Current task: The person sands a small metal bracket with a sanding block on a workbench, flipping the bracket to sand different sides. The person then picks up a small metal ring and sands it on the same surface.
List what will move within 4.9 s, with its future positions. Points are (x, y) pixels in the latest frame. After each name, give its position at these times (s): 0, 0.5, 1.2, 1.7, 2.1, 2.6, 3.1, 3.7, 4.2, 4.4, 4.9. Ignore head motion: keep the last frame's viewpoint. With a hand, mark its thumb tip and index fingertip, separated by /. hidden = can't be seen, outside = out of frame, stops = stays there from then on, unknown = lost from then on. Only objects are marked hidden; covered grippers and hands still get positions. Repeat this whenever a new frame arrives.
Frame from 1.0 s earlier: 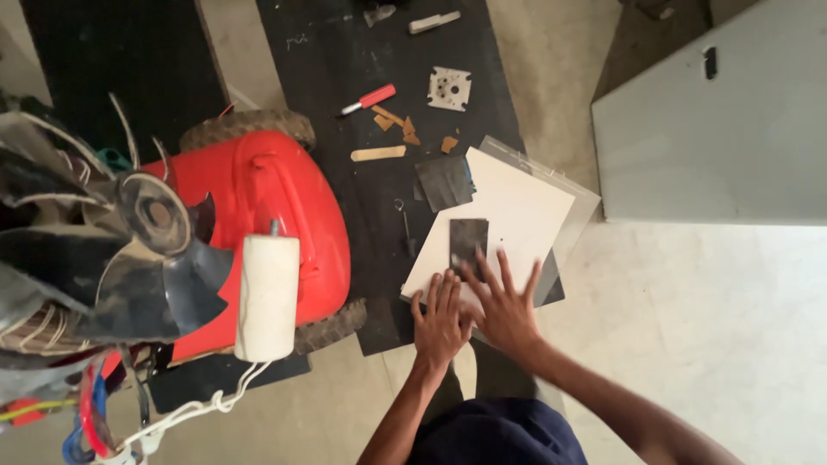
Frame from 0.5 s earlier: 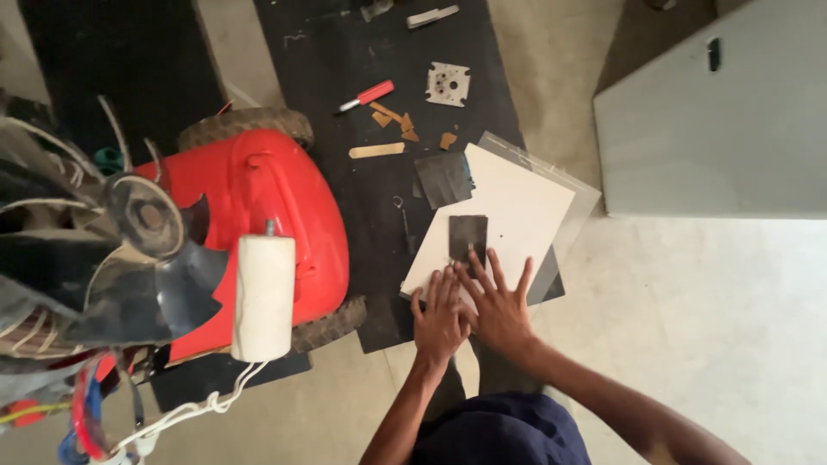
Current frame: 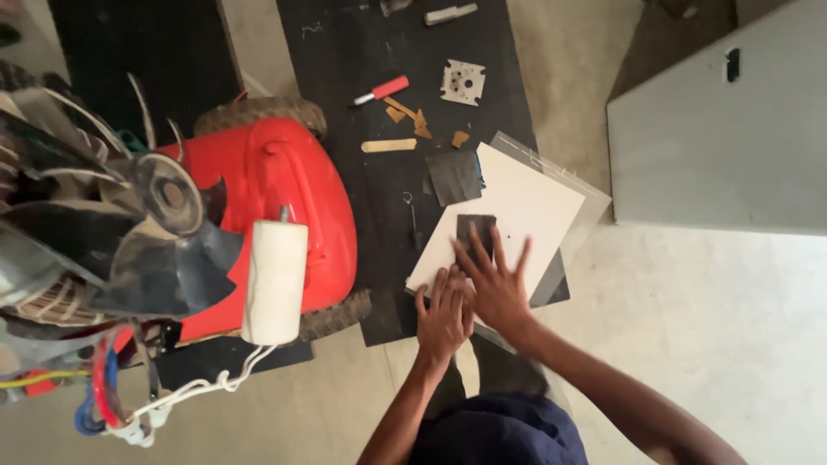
small curved metal bracket: (475, 241) (476, 224) (478, 258) (478, 258) (477, 262) (476, 267) (474, 266) (470, 262) (483, 256) (479, 258) (476, 247)
left hand: (468, 301)/(465, 275) (465, 297)/(465, 276) (464, 287)/(463, 271) (473, 282)/(472, 275) (464, 269)/(462, 263) (465, 270)/(469, 273) (462, 269)/(468, 271) (453, 262)/(460, 257) (467, 296)/(470, 275) stops
right hand: (448, 283)/(451, 242) (451, 275)/(454, 236) (500, 283)/(500, 263) (499, 306)/(487, 276) (496, 301)/(490, 276) (495, 269)/(486, 273) (492, 267)/(482, 274) (487, 270)/(484, 264) (493, 284)/(484, 262) (491, 294)/(471, 266) (489, 292)/(466, 256)

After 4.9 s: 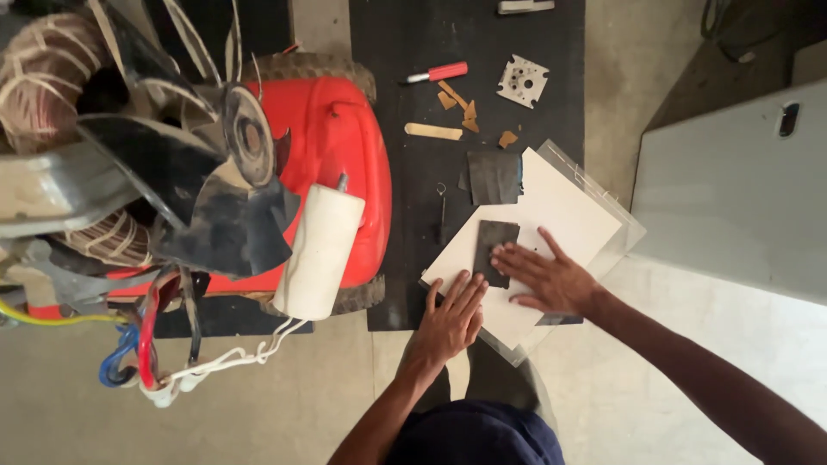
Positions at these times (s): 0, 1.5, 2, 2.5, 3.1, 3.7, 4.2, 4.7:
right hand: (506, 302)/(490, 260) (504, 312)/(484, 277) (509, 278)/(491, 249) (502, 297)/(494, 263) (508, 303)/(488, 272) (501, 304)/(488, 262) (506, 279)/(490, 253) (496, 291)/(481, 261)

